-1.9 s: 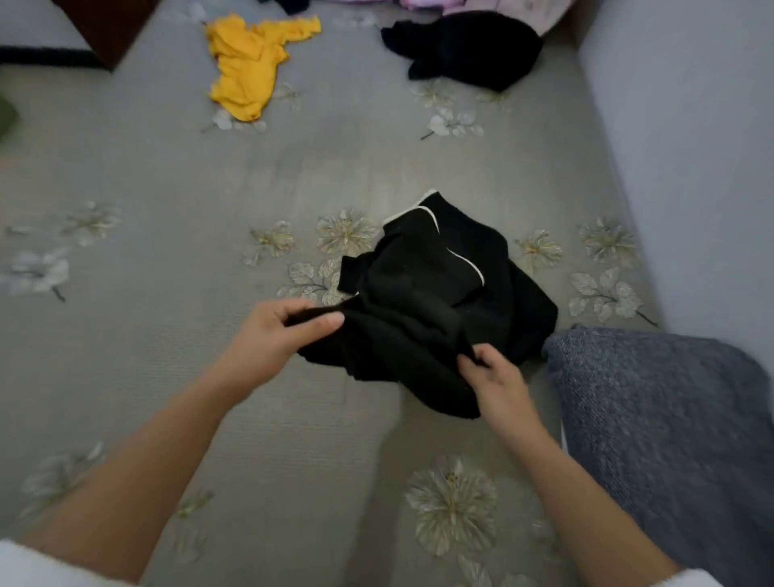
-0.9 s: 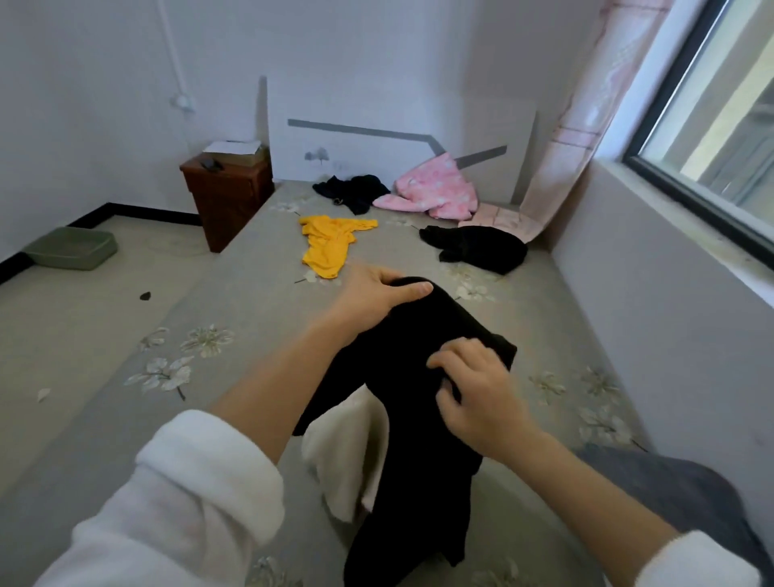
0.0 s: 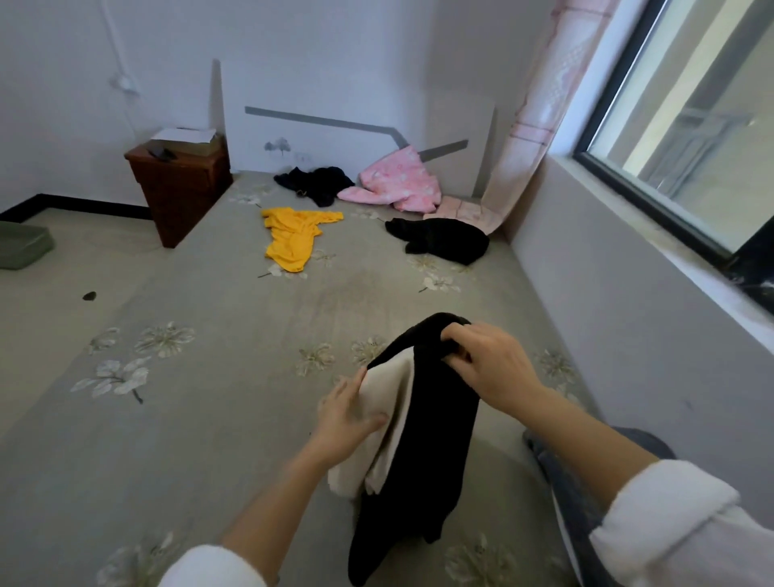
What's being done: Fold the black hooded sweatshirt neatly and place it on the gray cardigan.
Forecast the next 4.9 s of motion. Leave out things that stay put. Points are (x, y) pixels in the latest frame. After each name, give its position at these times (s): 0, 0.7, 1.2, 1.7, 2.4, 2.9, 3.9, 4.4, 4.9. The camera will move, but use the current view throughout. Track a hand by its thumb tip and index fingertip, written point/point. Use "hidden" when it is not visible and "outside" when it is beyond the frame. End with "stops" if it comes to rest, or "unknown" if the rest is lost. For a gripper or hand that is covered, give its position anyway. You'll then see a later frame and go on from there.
black hooded sweatshirt with cream hood: (414, 436) (435, 436) (455, 457) (468, 438) (434, 352) (404, 269) (361, 428) (355, 441) (353, 451)
left hand: (381, 416)/(367, 376) (429, 464)/(431, 460) (448, 480)/(436, 443) (424, 393)/(417, 410) (352, 262)/(342, 268) (325, 157)/(320, 165) (297, 530)/(289, 527) outside/(271, 572) outside
right hand: (447, 355)/(446, 343) (497, 347)/(519, 358) (520, 355)/(537, 376) (560, 338)/(564, 357) (544, 256)/(548, 261) (500, 193)/(493, 194) (459, 513)/(459, 497) outside (412, 577)/(408, 573)

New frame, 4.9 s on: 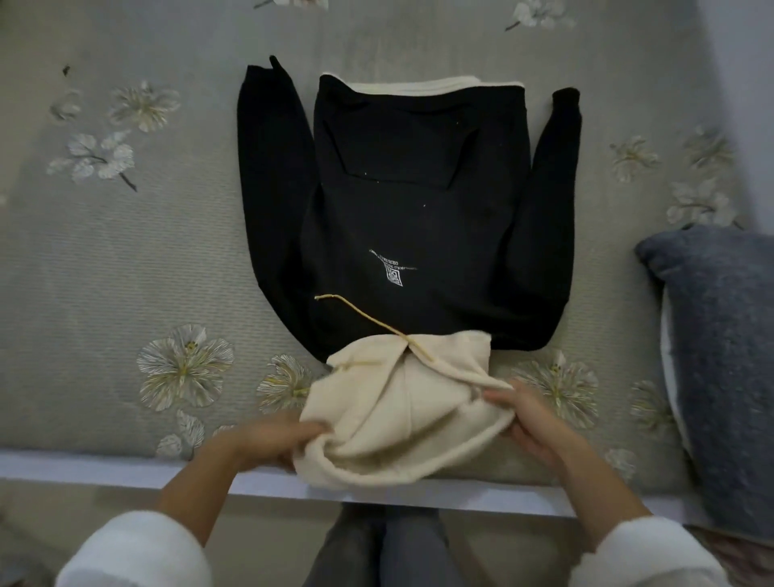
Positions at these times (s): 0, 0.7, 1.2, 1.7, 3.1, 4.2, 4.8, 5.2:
black hooded sweatshirt with cream hood: (406, 254) (414, 200) (412, 208) (411, 282) (402, 231) (405, 252) (416, 258) (417, 247)
left hand: (336, 431)/(331, 436) (326, 258)/(322, 247) (350, 316)/(379, 289) (370, 352)/(387, 348) (345, 147)/(332, 120) (458, 255)/(465, 225) (465, 304)/(462, 266) (423, 227)/(438, 231)
right hand: (479, 395)/(473, 390) (496, 281)/(495, 276) (457, 324)/(443, 293) (473, 342)/(459, 333) (466, 156)/(479, 136) (532, 241)/(560, 216) (645, 248)/(638, 241) (544, 194)/(554, 193)

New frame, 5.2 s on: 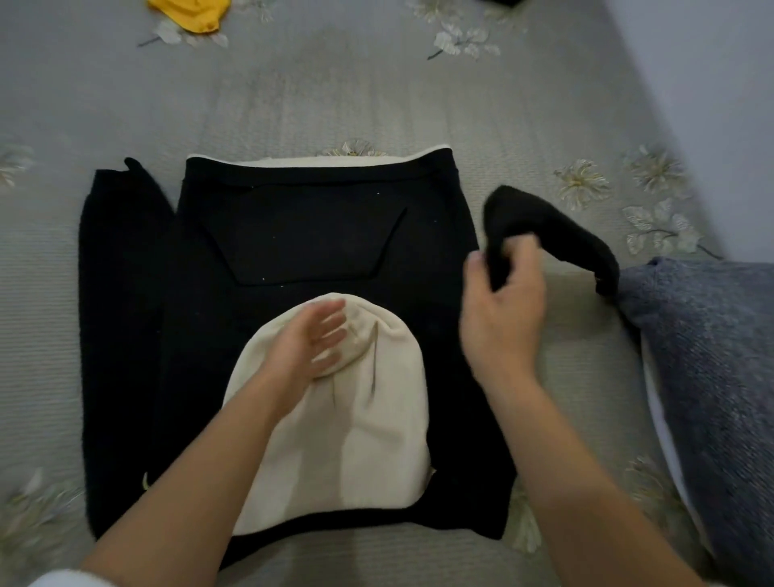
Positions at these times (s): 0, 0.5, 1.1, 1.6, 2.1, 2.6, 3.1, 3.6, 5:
black hooded sweatshirt with cream hood: (308, 345) (311, 347) (310, 337) (318, 337) (274, 347) (253, 361) (262, 356) (311, 342) (330, 337)
left hand: (330, 301)/(354, 303) (308, 294)/(290, 261) (287, 276)/(274, 237) (94, 362)/(75, 342) outside/(17, 407) outside outside (283, 436)/(274, 379) (256, 420)/(237, 370)
right hand: (475, 254)/(488, 253) (346, 405)/(338, 363) (356, 383)/(359, 340) (231, 409)/(227, 351) (221, 438)/(217, 382) (221, 435)/(205, 377) (221, 402)/(217, 353) (270, 338)/(273, 305) (339, 252)/(348, 235)

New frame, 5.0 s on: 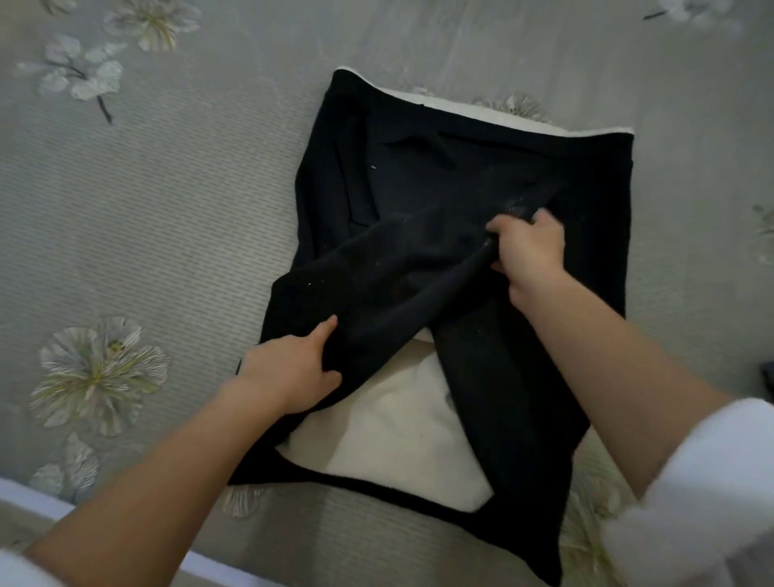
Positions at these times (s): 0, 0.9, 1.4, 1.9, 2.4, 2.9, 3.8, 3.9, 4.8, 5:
black hooded sweatshirt with cream hood: (441, 309) (454, 297) (456, 314) (440, 316) (424, 403) (426, 442) (445, 311) (444, 319) (435, 331) (439, 340)
left hand: (340, 361)/(334, 304) (412, 340)/(403, 279) (386, 408)/(394, 337) (331, 443)/(384, 406) (295, 495)/(317, 520) (325, 398)/(334, 383) (434, 297)/(437, 254) (423, 317)/(426, 272) (290, 289)/(239, 253) (282, 304)/(239, 282)
right hand: (489, 221)/(501, 205) (472, 296)/(492, 241) (467, 434)/(481, 353) (447, 486)/(439, 422) (470, 543)/(448, 539) (500, 455)/(510, 458) (490, 290)/(505, 258) (468, 326)/(488, 280) (577, 349)/(630, 332) (583, 354)/(633, 352)

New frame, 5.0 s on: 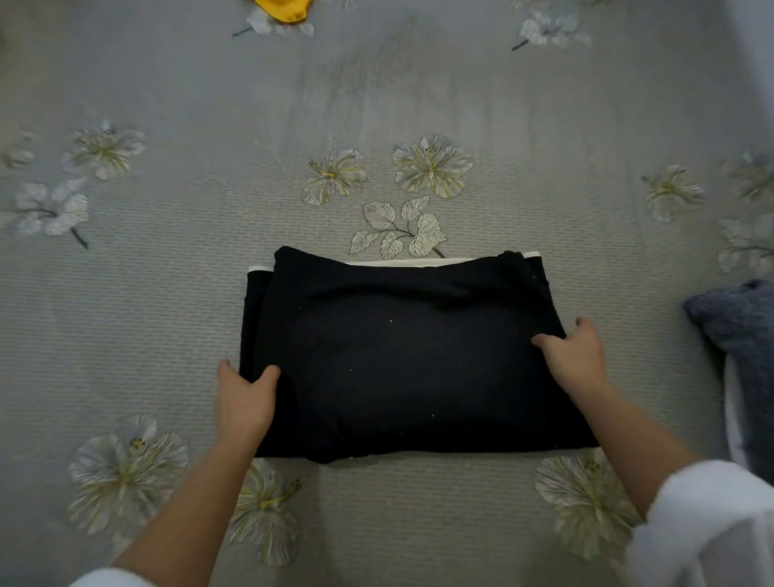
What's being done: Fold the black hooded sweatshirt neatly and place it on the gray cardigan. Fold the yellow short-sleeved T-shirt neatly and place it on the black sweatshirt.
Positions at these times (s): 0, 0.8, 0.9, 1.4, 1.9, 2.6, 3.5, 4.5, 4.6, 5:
black hooded sweatshirt with cream hood: (409, 359) (655, 479) (739, 504) outside outside outside stops
left hand: (273, 364)/(232, 356) (544, 363)/(544, 402) (677, 353)/(666, 382) outside outside outside outside outside outside outside
right hand: (534, 336)/(575, 322) outside outside outside outside outside outside outside outside outside

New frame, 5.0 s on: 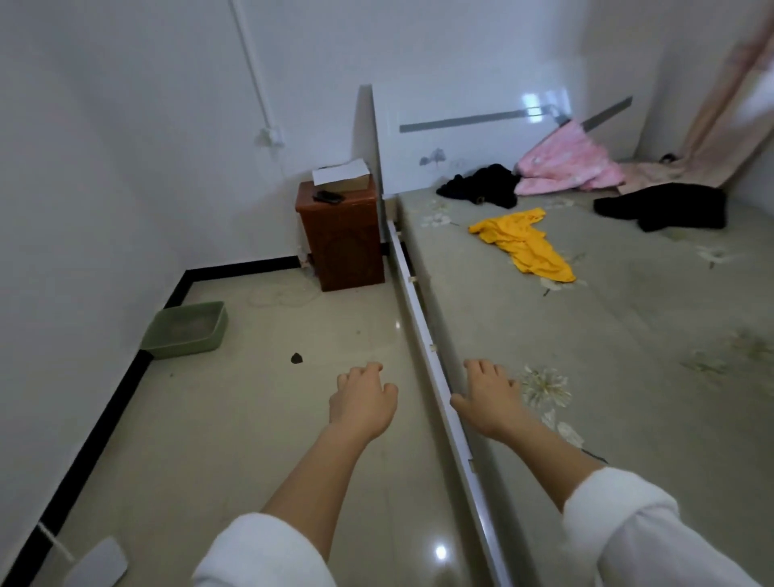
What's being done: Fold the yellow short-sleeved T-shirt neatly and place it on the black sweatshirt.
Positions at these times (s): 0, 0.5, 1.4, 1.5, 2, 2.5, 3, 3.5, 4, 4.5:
yellow short-sleeved T-shirt: (524, 242) (524, 242) (524, 242) (524, 242) (519, 244) (508, 247) (503, 248) (515, 199) (530, 160) (530, 122)
left hand: (385, 379)/(376, 361) (425, 261)/(421, 255) (460, 202)/(461, 203) (466, 205)/(467, 207) (481, 224)/(484, 215) (461, 238)/(461, 243) (493, 231)/(494, 231) (512, 164)/(506, 163) (531, 84)/(521, 90) (533, 40)/(525, 46)
right hand: (454, 391)/(466, 365) (472, 277)/(488, 266) (493, 218)/(506, 219) (495, 219)/(507, 221) (501, 234)/(511, 231) (483, 242)/(483, 244) (497, 239)/(493, 236) (522, 167)/(523, 165) (561, 124)/(561, 119) (560, 55)/(557, 50)

